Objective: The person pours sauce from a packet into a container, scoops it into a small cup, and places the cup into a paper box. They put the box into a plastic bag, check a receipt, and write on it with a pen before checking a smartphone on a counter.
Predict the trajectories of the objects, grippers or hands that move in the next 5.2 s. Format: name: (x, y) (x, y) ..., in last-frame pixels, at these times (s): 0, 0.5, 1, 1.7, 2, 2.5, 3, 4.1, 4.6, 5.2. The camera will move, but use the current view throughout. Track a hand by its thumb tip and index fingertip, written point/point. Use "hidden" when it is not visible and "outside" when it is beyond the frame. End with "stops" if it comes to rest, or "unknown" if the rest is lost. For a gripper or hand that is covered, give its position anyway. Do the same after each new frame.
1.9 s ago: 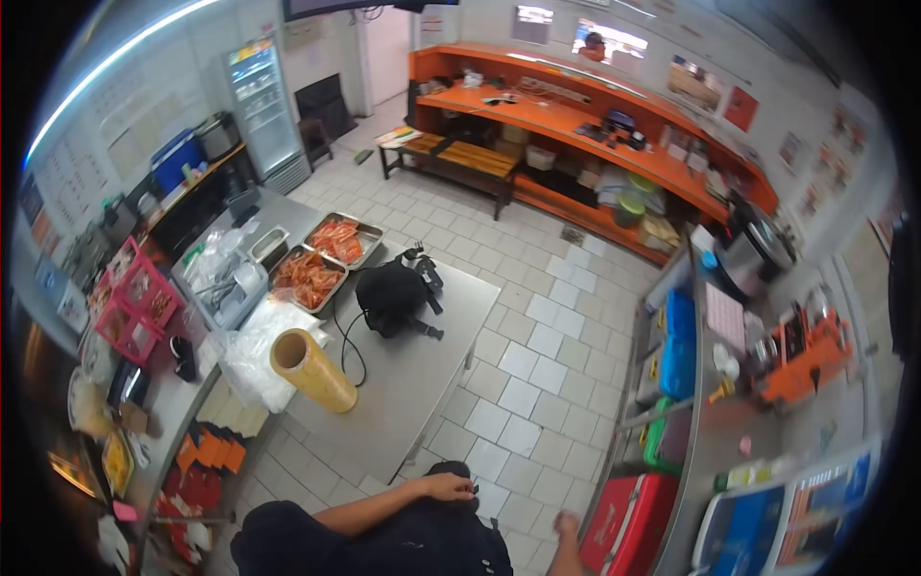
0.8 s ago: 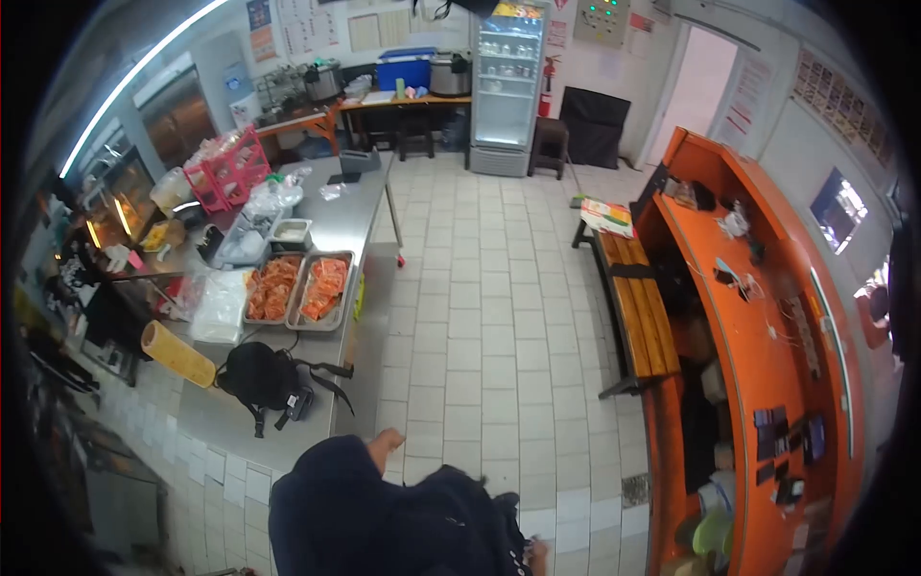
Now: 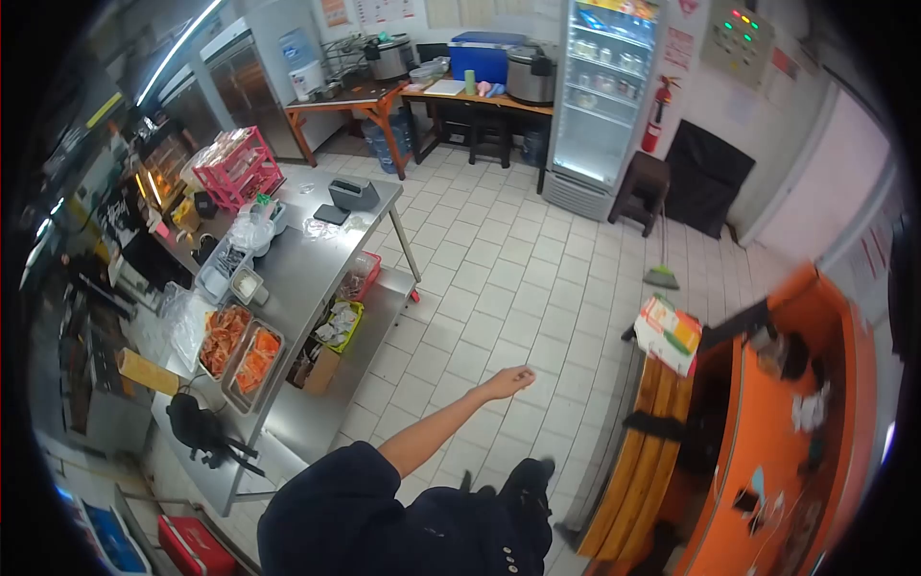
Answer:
orange sauce packet: hidden hidden (356, 89) (356, 89) (356, 89) (356, 89) (351, 91) (330, 66) (322, 60) (313, 46)
left hand: (530, 381)/(529, 381) (461, 358)/(460, 371) (451, 294)/(448, 307) (396, 174)/(395, 184) (361, 186)/(366, 192) (330, 127)/(332, 131) (332, 83)/(334, 86) (329, 71)/(329, 72) (324, 62)/(322, 63) (308, 43)/(308, 43)
right hand: (536, 537)/(528, 542) (610, 337)/(607, 341) (530, 165)/(530, 170) (480, 172)/(483, 177) (389, 98)/(390, 101) (359, 89)/(363, 89) (350, 93)/(354, 94) (328, 69)/(330, 70) (326, 61)/(324, 63) (312, 45)/(315, 42)

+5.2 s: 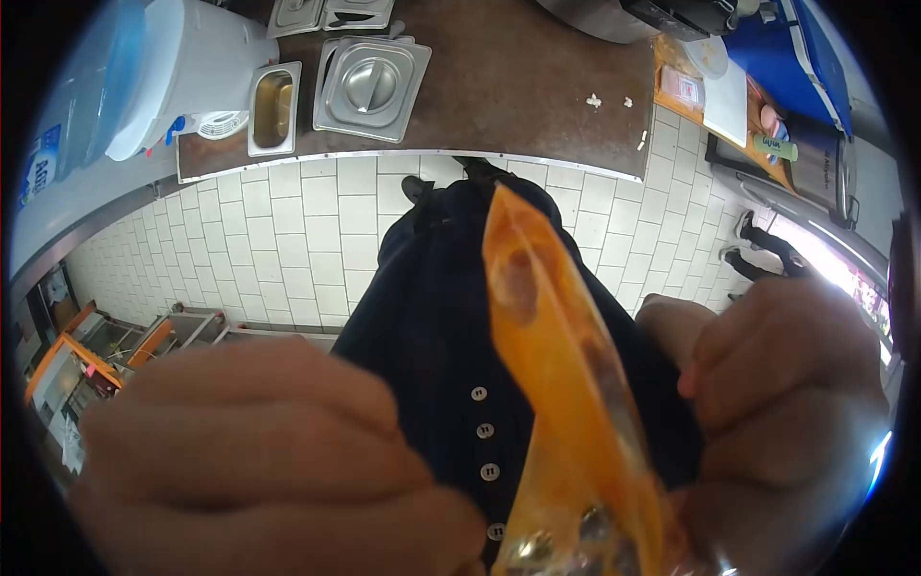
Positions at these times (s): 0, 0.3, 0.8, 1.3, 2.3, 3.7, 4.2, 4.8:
orange sauce packet: (568, 403) (607, 343) (486, 383) (477, 304) (454, 135) (391, 132) (399, 274) (537, 363)
left hand: (521, 572)/(434, 559) outside outside (457, 318)/(422, 224) (420, 138)/(415, 125) (335, 184)/(345, 171) (442, 341)/(430, 335) (573, 399)/(567, 395)
right hand: (597, 481)/(685, 470) (667, 454)/(718, 493) (599, 401)/(646, 402) (471, 326)/(507, 286) (467, 126)/(471, 96) (357, 152)/(363, 147) (391, 328)/(395, 318) (555, 405)/(554, 400)

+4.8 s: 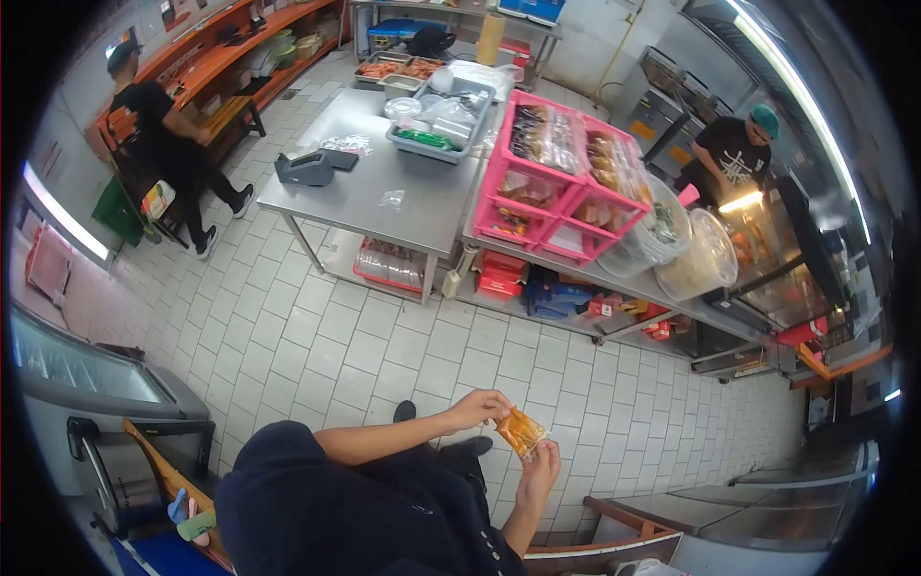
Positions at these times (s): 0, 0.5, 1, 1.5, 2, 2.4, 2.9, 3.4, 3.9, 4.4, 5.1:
orange sauce packet: (521, 431) (477, 355) (442, 279) (463, 328) (460, 410) (474, 543) outside stops
small clear plastic bag: hidden hidden hidden (356, 138) (350, 142) (469, 314) (532, 483) (575, 519) (623, 523) (636, 552) outside
left hand: (506, 411)/(509, 411) (406, 311)/(411, 318) (372, 209)/(370, 213) (359, 147)/(359, 145) (354, 138)/(354, 143) (475, 316)/(473, 316) (536, 478)/(532, 474) (569, 504)/(562, 501) (629, 524)/(623, 520) (645, 555)/(641, 547) outside
right hand: (544, 443)/(541, 443) (485, 342)/(483, 345) (448, 254)/(446, 256) (460, 284)/(457, 286) (475, 392)/(473, 387) (491, 560)/(491, 554) (523, 479)/(534, 480) (581, 519)/(584, 527) (627, 525)/(620, 524) (640, 555)/(630, 553) outside

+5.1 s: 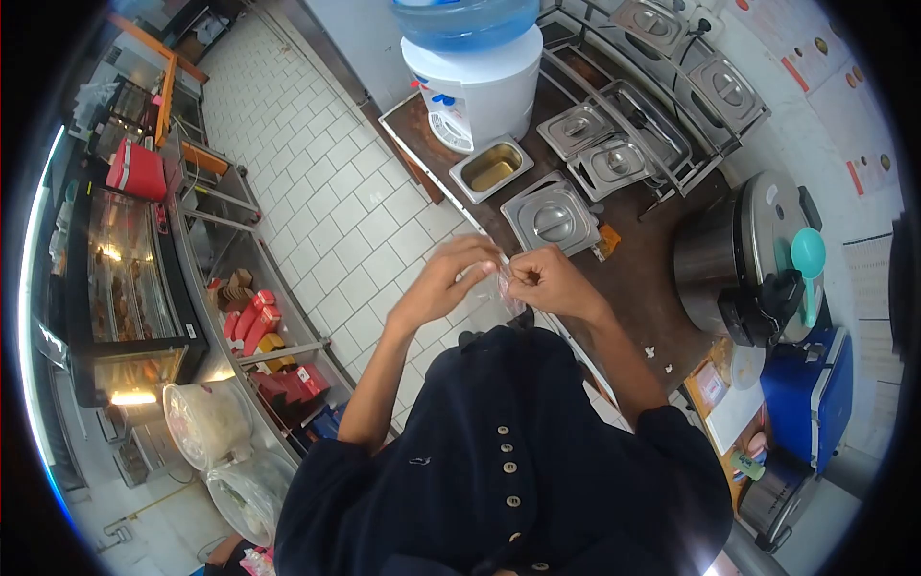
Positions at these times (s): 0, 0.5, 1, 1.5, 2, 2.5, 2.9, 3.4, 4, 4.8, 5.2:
small clear plastic bag: (502, 288) (522, 305) (500, 280) (444, 268) (434, 207) (474, 203) (488, 215) (486, 228) (488, 234) (467, 234) (468, 234)
square steel pan lid: (553, 223) (553, 223) (559, 216) (547, 239) (614, 313) (614, 298) stops
metal spoon: hidden hidden hidden hidden (573, 191) (577, 187) (561, 167) (576, 170) (571, 165) (552, 189) hidden
left hand: (497, 262)/(489, 255) (525, 301)/(525, 276) (509, 299)/(501, 262) (451, 284)/(447, 254) (441, 224)/(441, 191) (482, 217)/(476, 190) (499, 226)/(487, 202) (498, 239)/(485, 217) (499, 243)/(486, 222) (484, 240)/(470, 221) (485, 237)/(471, 220)
right hand: (512, 287)/(531, 285) (526, 313)/(520, 296) (552, 239)/(551, 236) (554, 253)/(548, 245) (609, 316)/(612, 310) (587, 212)/(596, 218) (553, 215)/(554, 207) (585, 224)/(582, 217) (568, 205)/(566, 199) (586, 210)/(587, 217) (569, 232)/(571, 238)

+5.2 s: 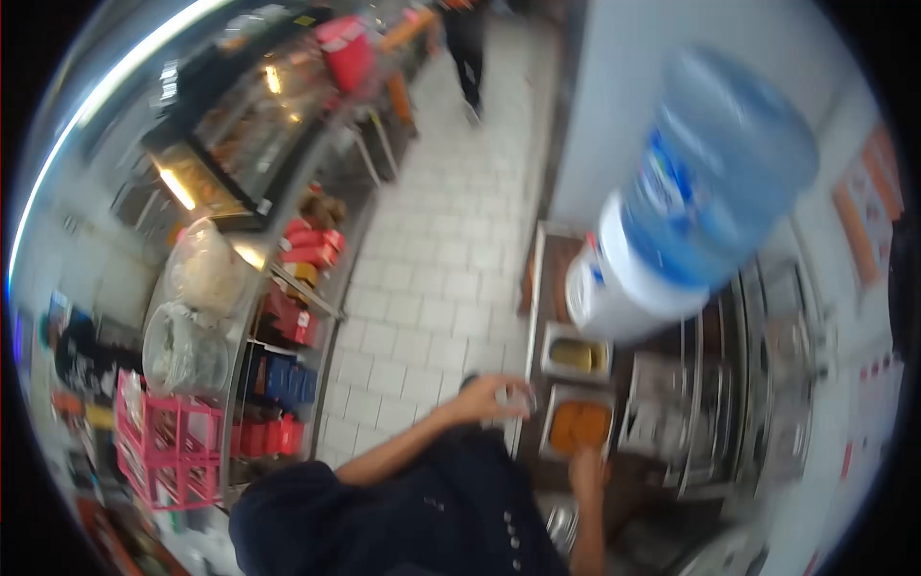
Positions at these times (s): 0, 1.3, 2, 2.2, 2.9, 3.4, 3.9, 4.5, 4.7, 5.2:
small clear plastic bag: (515, 399) (530, 410) (526, 417) stops
metal spoon: hidden (615, 439) (612, 442) (608, 448) (595, 450) (585, 452) (599, 447) (579, 440) (592, 434) (590, 454)
left hand: (523, 413)/(527, 391) (530, 425)/(537, 401) (525, 431)/(532, 407) (527, 433)/(536, 409) stops
right hand: (579, 452)/(577, 457) (593, 458)/(590, 450) (587, 462)/(583, 454) (586, 463)/(580, 455) (589, 448)/(583, 448) (600, 457)/(597, 454) (602, 458)/(601, 456) (593, 448)/(590, 444) (604, 446)/(602, 444) (594, 465)/(593, 461)

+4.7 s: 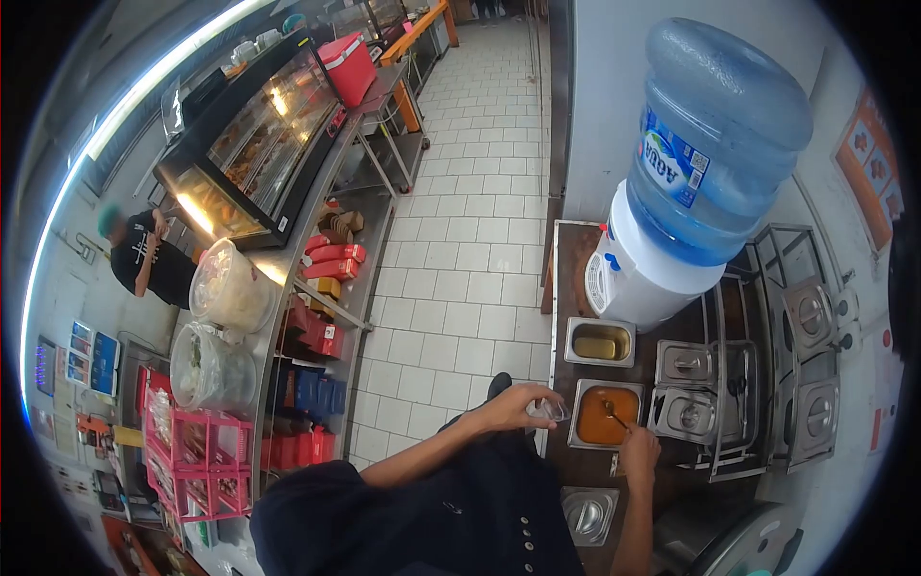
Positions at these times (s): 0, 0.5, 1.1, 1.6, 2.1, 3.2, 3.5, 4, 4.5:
small clear plastic bag: (548, 409) (548, 412) (547, 398) (537, 385) (540, 390) (548, 392) (558, 398) (551, 376) (555, 388)
metal spoon: (616, 418) (615, 439) (620, 420) (600, 437) (620, 428) (606, 437) (610, 425) (626, 428) (609, 428)
left hand: (553, 427)/(559, 403) (554, 429)/(559, 404) (554, 412)/(559, 390) (545, 400)/(550, 381) (544, 403)/(553, 379) (554, 406)/(560, 384) (565, 414)/(572, 393) (560, 388)/(559, 361) (561, 402)/(564, 374)
right hand: (632, 434)/(630, 432) (623, 454)/(622, 450) (634, 433)/(632, 430) (613, 448)/(612, 444) (629, 442)/(627, 446) (617, 447)/(618, 449) (623, 440)/(621, 440) (637, 459)/(640, 452) (620, 444)/(620, 442)

